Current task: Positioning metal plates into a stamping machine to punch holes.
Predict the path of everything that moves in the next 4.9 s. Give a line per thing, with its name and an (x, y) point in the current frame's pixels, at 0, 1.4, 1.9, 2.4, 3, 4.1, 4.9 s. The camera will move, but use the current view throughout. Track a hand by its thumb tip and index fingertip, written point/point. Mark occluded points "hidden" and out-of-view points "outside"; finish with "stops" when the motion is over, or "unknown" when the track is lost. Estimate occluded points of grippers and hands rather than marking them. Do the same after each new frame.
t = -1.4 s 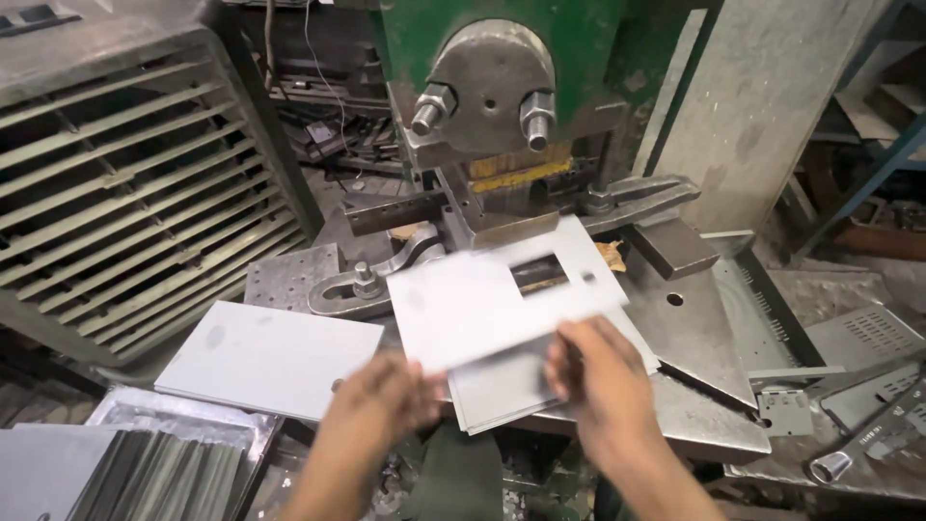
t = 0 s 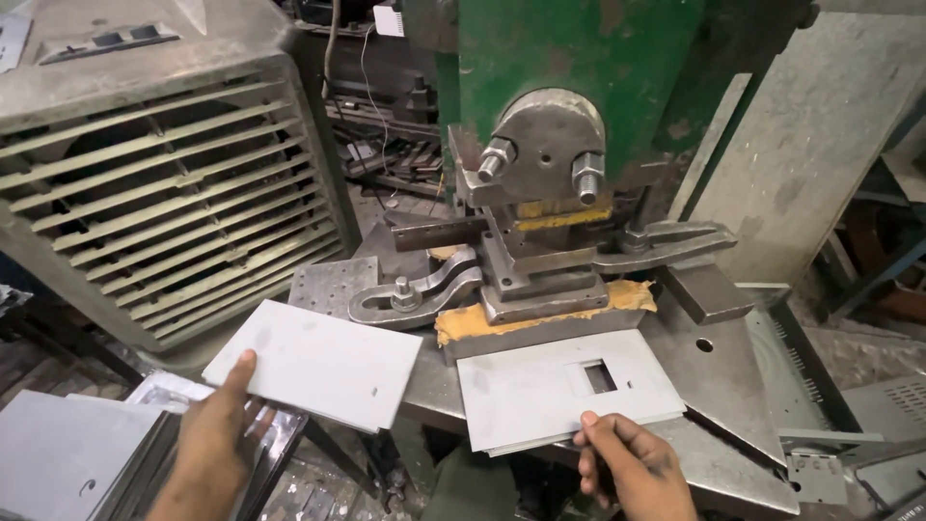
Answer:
grey metal plate: (315, 365) (497, 265) (500, 265) (502, 263) (572, 389) (556, 397) (556, 397)
grey metal plate: hidden (311, 361) (311, 361) (311, 361) (275, 370) (504, 267) (509, 266)
left hand: (248, 361)/(256, 381) (412, 303)/(424, 300) (410, 302)/(424, 302) (248, 344)/(214, 339) (156, 392)/(170, 399) (406, 303)/(417, 301) (268, 327)/(248, 320)
right hand: (589, 414)/(581, 446) (541, 288)/(541, 298) (544, 288)/(546, 303) (543, 286)/(541, 294) (612, 415)/(606, 422) (541, 285)/(536, 296) (551, 286)/(545, 299)

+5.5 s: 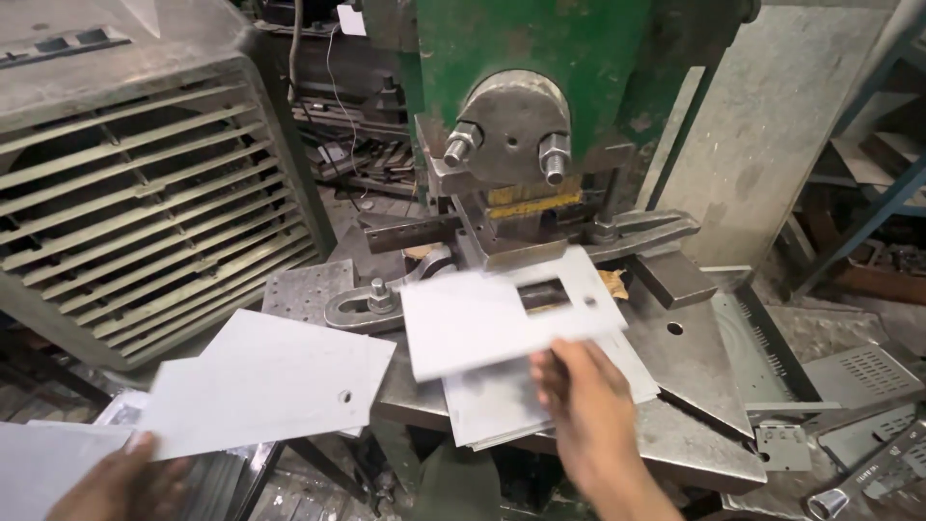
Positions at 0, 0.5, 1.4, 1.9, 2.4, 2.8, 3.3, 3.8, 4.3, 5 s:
grey metal plate: (512, 311) (526, 386) (526, 386) (526, 386) (526, 386) hidden hidden hidden hidden hidden
grey metal plate: (258, 398) (443, 334) (465, 264) (470, 263) (476, 272) (547, 380) (523, 387) stops
grey metal plate: (297, 344) (297, 344) (297, 344) (297, 344) (277, 389) (322, 344) (480, 275) (472, 264) stops
grey metal plate: hidden hidden hidden hidden hidden hidden (286, 370) (286, 370) (286, 370) (256, 411)
left hand: (136, 435)/(140, 444) (313, 368)/(334, 374) (376, 307)/(393, 303) (211, 364)/(174, 353) (165, 432)/(174, 443) (176, 391)/(202, 394) (385, 314)/(411, 314) (387, 299)/(404, 300) (230, 350)/(182, 347) (134, 459)/(149, 450)
right hand: (557, 344)/(552, 349) (564, 395)/(557, 417) (510, 284)/(508, 293) (514, 281)/(509, 289) (523, 285)/(517, 292) (595, 409)/(588, 414) (517, 303)/(506, 304) (510, 286)/(504, 291) (511, 282)/(507, 292) (521, 293)/(516, 299)

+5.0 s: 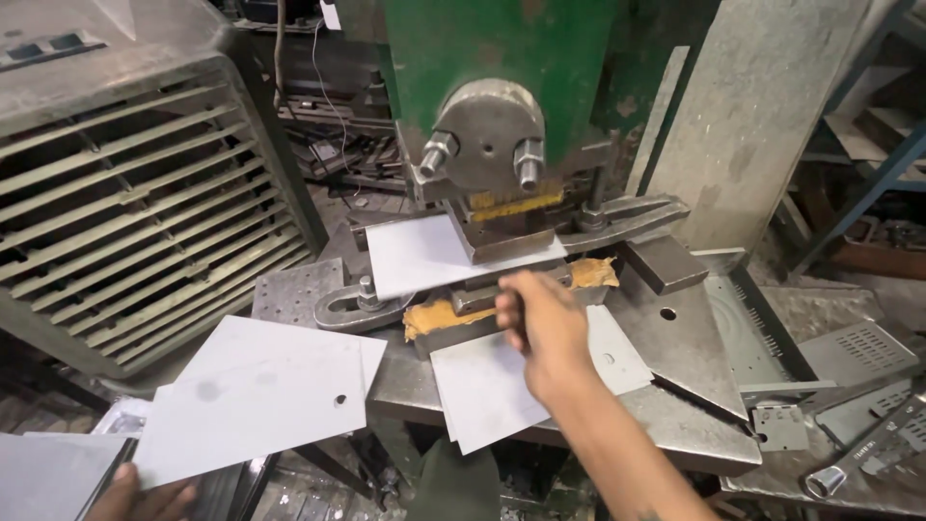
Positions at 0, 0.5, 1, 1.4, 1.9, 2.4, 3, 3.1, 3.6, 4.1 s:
grey metal plate: (463, 253) (460, 254) (539, 370) (517, 382) (517, 382) (517, 382) (517, 382) (517, 382) hidden hidden
grey metal plate: (253, 408) (257, 396) (311, 367) (487, 292) (457, 258) (463, 260) (460, 256) (465, 249) (540, 364) (520, 377)
grey metal plate: hidden (259, 362) (259, 362) (259, 362) (259, 362) (259, 362) (271, 376) (278, 373) (265, 331) (455, 286)
left hand: (134, 459)/(150, 449) (125, 452)/(146, 451) (176, 421)/(199, 419) (377, 328)/(401, 328) (368, 302)/(383, 298) (328, 309)/(331, 303) (192, 370)/(190, 377) (185, 368)/(187, 373) (122, 321)/(149, 333) (356, 316)/(372, 315)
right hand: (515, 284)/(511, 290) (500, 271)/(490, 282) (575, 397)/(568, 409) (522, 332)/(510, 337) (492, 277)/(489, 290) (500, 277)/(494, 292) (500, 268)/(493, 277) (504, 268)/(498, 273) (595, 396)/(584, 401) (509, 304)/(500, 314)

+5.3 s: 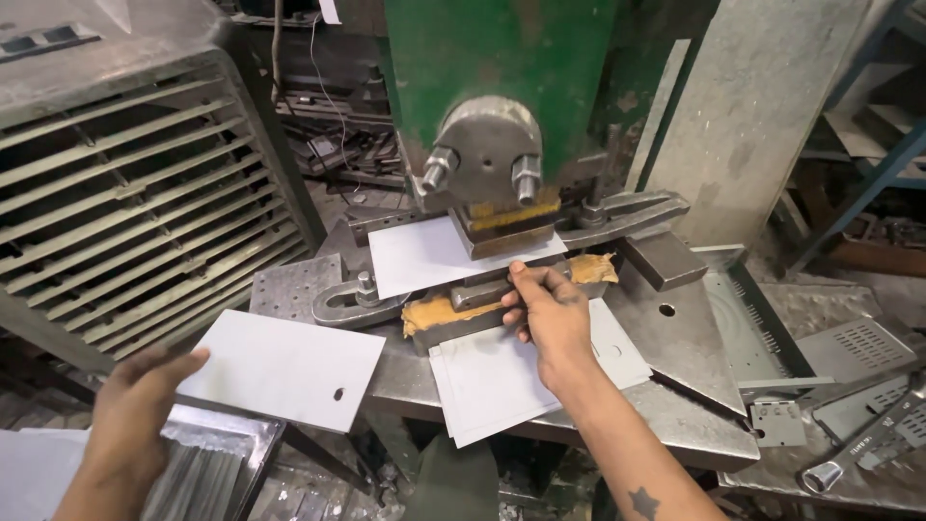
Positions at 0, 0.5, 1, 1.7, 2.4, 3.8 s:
grey metal plate: (463, 255) (467, 256) (539, 360) (527, 373) stops
grey metal plate: (284, 369) (275, 369) (262, 371) (264, 331) (459, 255) (497, 290)
left hand: (198, 356)/(177, 352) (168, 366)/(179, 375) (151, 373)/(162, 395) (128, 319)/(144, 337) (371, 302)/(392, 299) (141, 385)/(152, 387)
right hand: (516, 265)/(514, 285) (522, 265)/(519, 271) (601, 389)/(593, 397) (545, 413)/(539, 442) (506, 271)/(504, 282) (550, 314)/(549, 323)

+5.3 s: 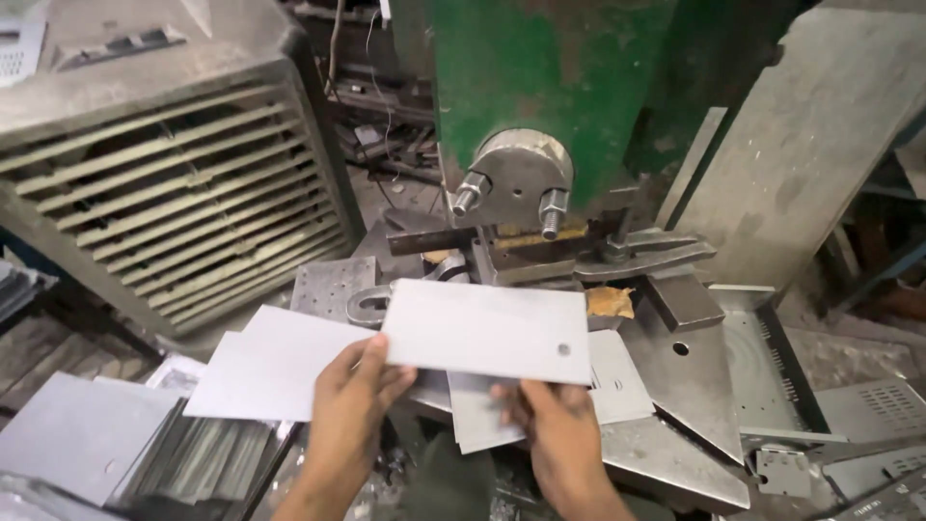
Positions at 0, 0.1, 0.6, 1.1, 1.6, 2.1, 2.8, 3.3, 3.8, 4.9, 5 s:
grey metal plate: (486, 331) (489, 306) (486, 270) (477, 271) (486, 268) (496, 282) (521, 381) (521, 381) (521, 381) (521, 381) hidden
grey metal plate: (275, 376) (275, 376) (275, 376) (275, 376) (275, 376) (300, 408) (480, 325) (484, 266) (495, 266) (533, 346) (549, 389)
grey metal plate: hidden hidden hidden hidden hidden (299, 342) (299, 342) (299, 342) (299, 342) (292, 388) (292, 385)
left hand: (374, 338)/(393, 344) (384, 327)/(404, 336) (411, 312)/(423, 310) (411, 312)/(425, 309) (290, 362)/(240, 338) (229, 431)/(208, 421) (380, 334)/(405, 338) (410, 311)/(424, 309) (413, 310)/(426, 309) (212, 405)/(227, 416) (193, 408)/(207, 414)
right hand: (524, 371)/(522, 361) (533, 343)/(529, 335) (538, 304)/(540, 316) (540, 302)/(536, 315) (543, 300)/(538, 312) (551, 319)/(547, 325) (542, 381)/(529, 382) (530, 304)/(526, 312) (531, 300)/(530, 317) (573, 393)/(570, 405) (590, 426)/(586, 433)

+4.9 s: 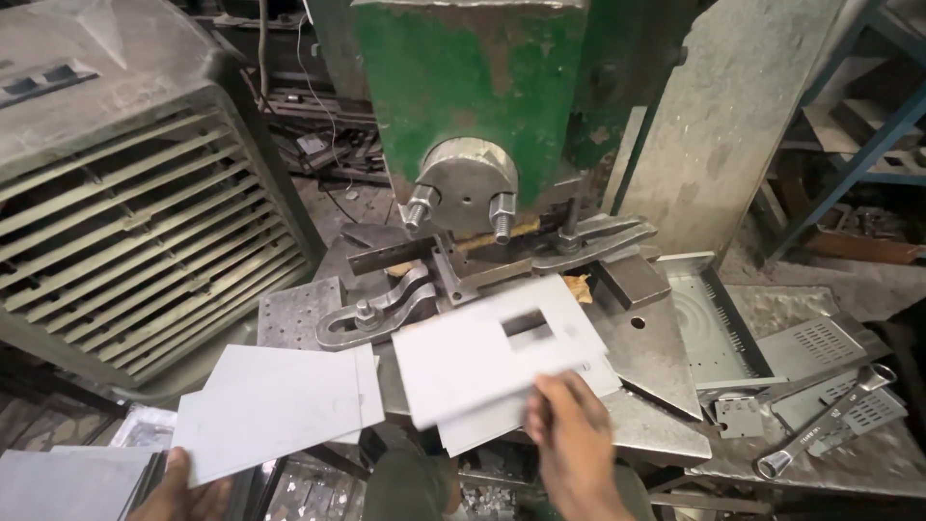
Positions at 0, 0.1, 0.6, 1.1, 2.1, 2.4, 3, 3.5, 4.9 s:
grey metal plate: (499, 347) (520, 383) (504, 384) (504, 384) (504, 384) (504, 384) (504, 384) (504, 384) hidden
grey metal plate: (268, 415) (268, 412) (361, 352) (447, 278) (450, 275) (450, 273) (451, 272) (461, 284) (509, 382)
grey metal plate: hidden hidden hidden (273, 409) (273, 409) (273, 409) (280, 400) (258, 412) (437, 278)
left hand: (185, 447)/(202, 454) (165, 454)/(180, 457) (241, 399)/(265, 406) (373, 315)/(391, 313) (372, 310)/(386, 314) (262, 353)/(229, 344) (200, 426)/(218, 442) (171, 467)/(184, 477) (381, 315)/(397, 313)
right hand: (544, 377)/(542, 388) (562, 404)/(560, 411) (512, 405)/(503, 405) (487, 297)/(485, 302) (499, 289)/(492, 299) (499, 287)/(492, 298) (496, 286)/(490, 298) (503, 295)/(503, 304) (506, 288)/(503, 295)

